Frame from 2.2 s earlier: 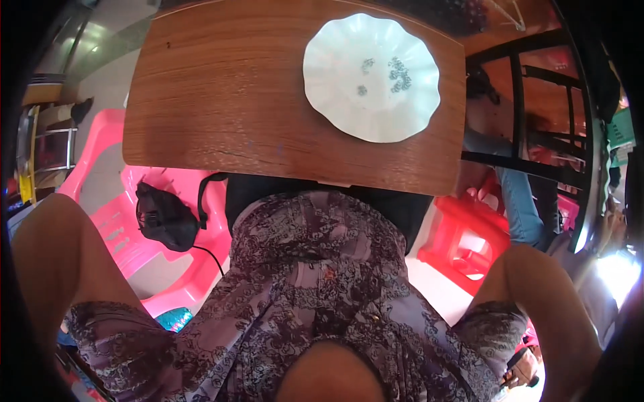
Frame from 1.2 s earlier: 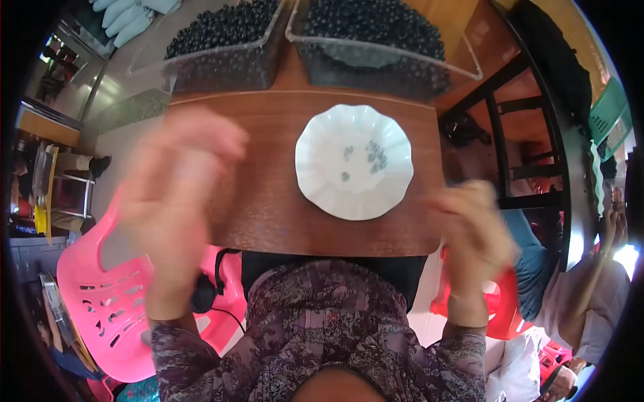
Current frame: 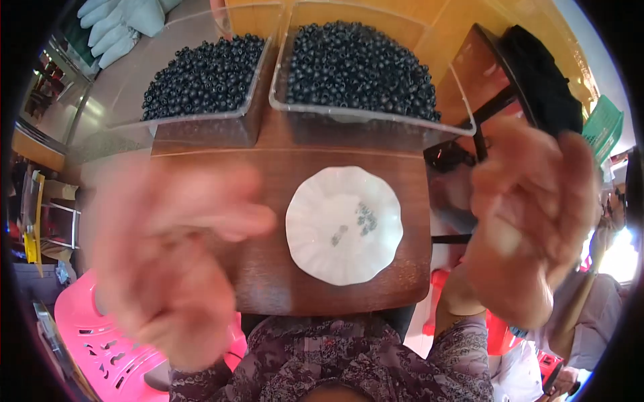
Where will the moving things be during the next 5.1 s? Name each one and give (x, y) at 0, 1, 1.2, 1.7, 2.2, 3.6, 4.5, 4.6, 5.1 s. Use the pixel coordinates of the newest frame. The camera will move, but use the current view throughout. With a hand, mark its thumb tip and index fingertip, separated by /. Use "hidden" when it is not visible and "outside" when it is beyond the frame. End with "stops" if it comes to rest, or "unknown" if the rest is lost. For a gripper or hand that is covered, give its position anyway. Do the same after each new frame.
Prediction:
black round plastic cord-lock shell: hidden hidden hidden hidden hidden hidden (340, 225) (338, 230) (331, 254)
left hand: (178, 327)/(153, 172) outside/(102, 328) unknown
right hand: (537, 246)/(565, 107) (529, 273)/(545, 188) (538, 258)/(549, 168) (390, 84)/(386, 72) (393, 64)/(377, 58) (338, 224)/(333, 205) (345, 233)/(346, 217) (345, 235)/(345, 221) (337, 257)/(327, 242)

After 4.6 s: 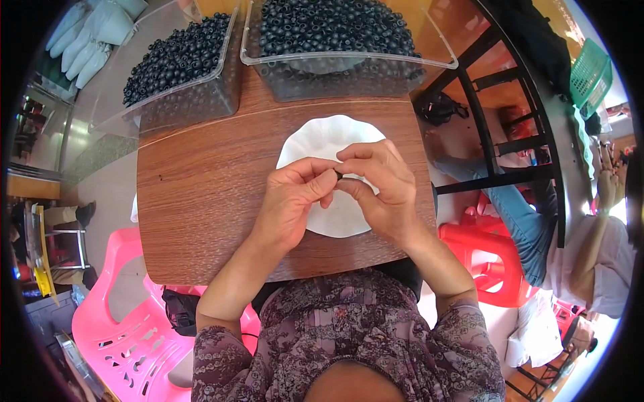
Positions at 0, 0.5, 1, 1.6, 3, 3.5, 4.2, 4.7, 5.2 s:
black round plastic cord-lock shell: (338, 175) (334, 201) (280, 178) (282, 188) (327, 200) (328, 186) (337, 184) (335, 179) (327, 180)
left hand: (332, 173)/(340, 167) (324, 198)/(335, 186) (275, 182)/(283, 172) (275, 191)/(285, 182) (326, 205)/(328, 190) (321, 186)/(332, 178) (330, 186)/(338, 180) (330, 182)/(337, 175) (319, 181)/(330, 173)
right hand: (346, 181)/(343, 163) (341, 204)/(327, 186) (357, 182)/(347, 172) (362, 180)/(352, 171) (338, 207)/(343, 199) (355, 203)/(346, 183) (349, 24)/(346, 18) (353, 21)/(353, 17) (361, 149)/(356, 136)

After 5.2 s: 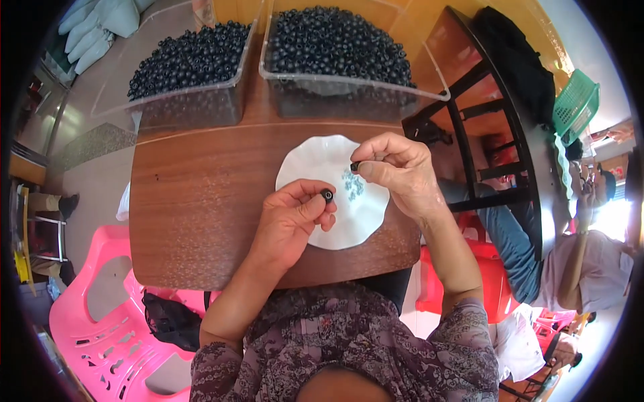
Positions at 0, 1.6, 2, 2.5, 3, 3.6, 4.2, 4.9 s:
black round plastic cord-lock shell: (327, 195) (346, 219) (350, 219) (353, 225) (358, 236) (357, 252) (347, 225) (355, 230)
small black plastic plunger: (355, 166) (353, 219) (356, 220) (360, 225) (365, 237) (358, 232) (350, 227) (356, 233)
left hand: (320, 195)/(329, 188) (342, 220)/(348, 212) (343, 219)/(350, 211) (348, 224)/(352, 217) (355, 236)/(358, 228) (355, 250)/(357, 243) (337, 222)/(346, 216) (343, 222)/(357, 226)
right hand: (362, 169)/(358, 156) (362, 223)/(359, 216) (361, 224)/(359, 215) (367, 226)/(364, 218) (370, 246)/(357, 228) (367, 261)/(353, 248) (358, 235)/(356, 220) (347, 238)/(360, 220)

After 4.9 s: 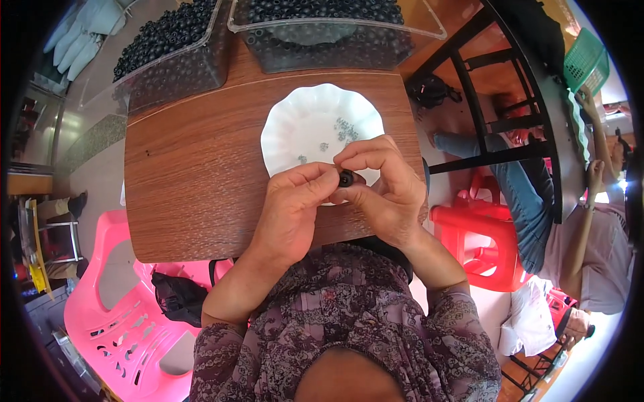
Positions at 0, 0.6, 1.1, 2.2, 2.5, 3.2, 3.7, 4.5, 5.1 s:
small metal spring: hidden hidden hidden (327, 143) (328, 142) (340, 138) stops
black round plastic cord-lock shell: hidden hidden hidden hidden hidden hidden hidden outside (310, 130)
left hand: (330, 169)/(348, 174) (336, 174)/(348, 177) (199, 78)/(192, 65) (320, 148)/(321, 139) (323, 144)/(325, 137) (317, 136)/(313, 133) (292, 5)/(293, 2) outside (303, 132)/(308, 114)
right hand: (338, 189)/(349, 165) (338, 182)/(347, 167) (366, 161)/(367, 137) (336, 151)/(340, 144) (336, 152)/(343, 143) (346, 143)/(350, 136) (348, 146)/(353, 139) (353, 141)/(356, 135) (351, 146)/(355, 137)

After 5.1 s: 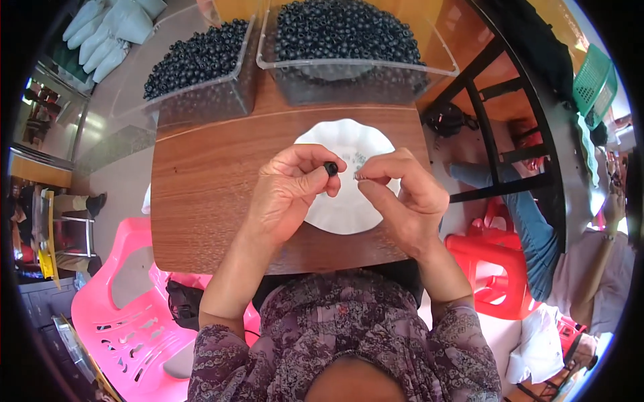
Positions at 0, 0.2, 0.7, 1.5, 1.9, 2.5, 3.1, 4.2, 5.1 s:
small metal spring: (359, 178) (351, 182) (346, 181) (339, 179) (336, 185) (335, 186) (333, 184) (329, 185) (341, 198)
black round plastic cord-lock shell: (331, 168) (341, 181) (341, 186) (338, 180) (335, 185) (334, 187) (332, 184) (328, 186) (340, 198)
left hand: (324, 170)/(330, 154) (337, 186)/(338, 169) (339, 189)/(339, 170) (333, 182)/(344, 177) (327, 187)/(339, 185) (330, 188)/(338, 186) (330, 186)/(336, 184) (320, 189)/(331, 182) (334, 201)/(342, 191)
right hand: (366, 184)/(370, 176) (362, 188)/(363, 181) (361, 197)/(353, 183) (369, 167)/(366, 146) (350, 25)/(340, 16) (351, 22)/(337, 24) (328, 42)/(324, 37) (352, 170)/(349, 171) (360, 200)/(358, 187)

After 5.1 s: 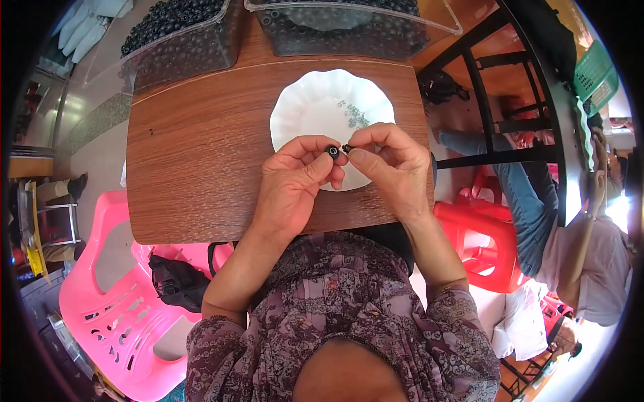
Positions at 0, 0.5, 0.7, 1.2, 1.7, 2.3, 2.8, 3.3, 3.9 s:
black round plastic cord-lock shell: (332, 152) (338, 160) (341, 163) (347, 165) (354, 163) (360, 163) (357, 158) (349, 157) (343, 155)
small black plastic plunger: (347, 149) (346, 161) (349, 163) (355, 163) (360, 160) hidden hidden (350, 160) hidden
left hand: (326, 155)/(334, 144) (336, 163)/(340, 151) (339, 165)/(344, 154) (345, 168)/(348, 157) (348, 164)/(353, 155) (349, 162)/(358, 156) (346, 154)/(359, 154) (333, 150)/(350, 156) (333, 149)/(342, 157)
right hand: (354, 156)/(352, 140) (353, 166)/(351, 153) (355, 165)/(353, 156) (362, 167)/(357, 155) (362, 173)/(358, 153) (364, 171)/(367, 149) (364, 163)/(364, 145) (349, 168)/(352, 146) (346, 166)/(351, 144)

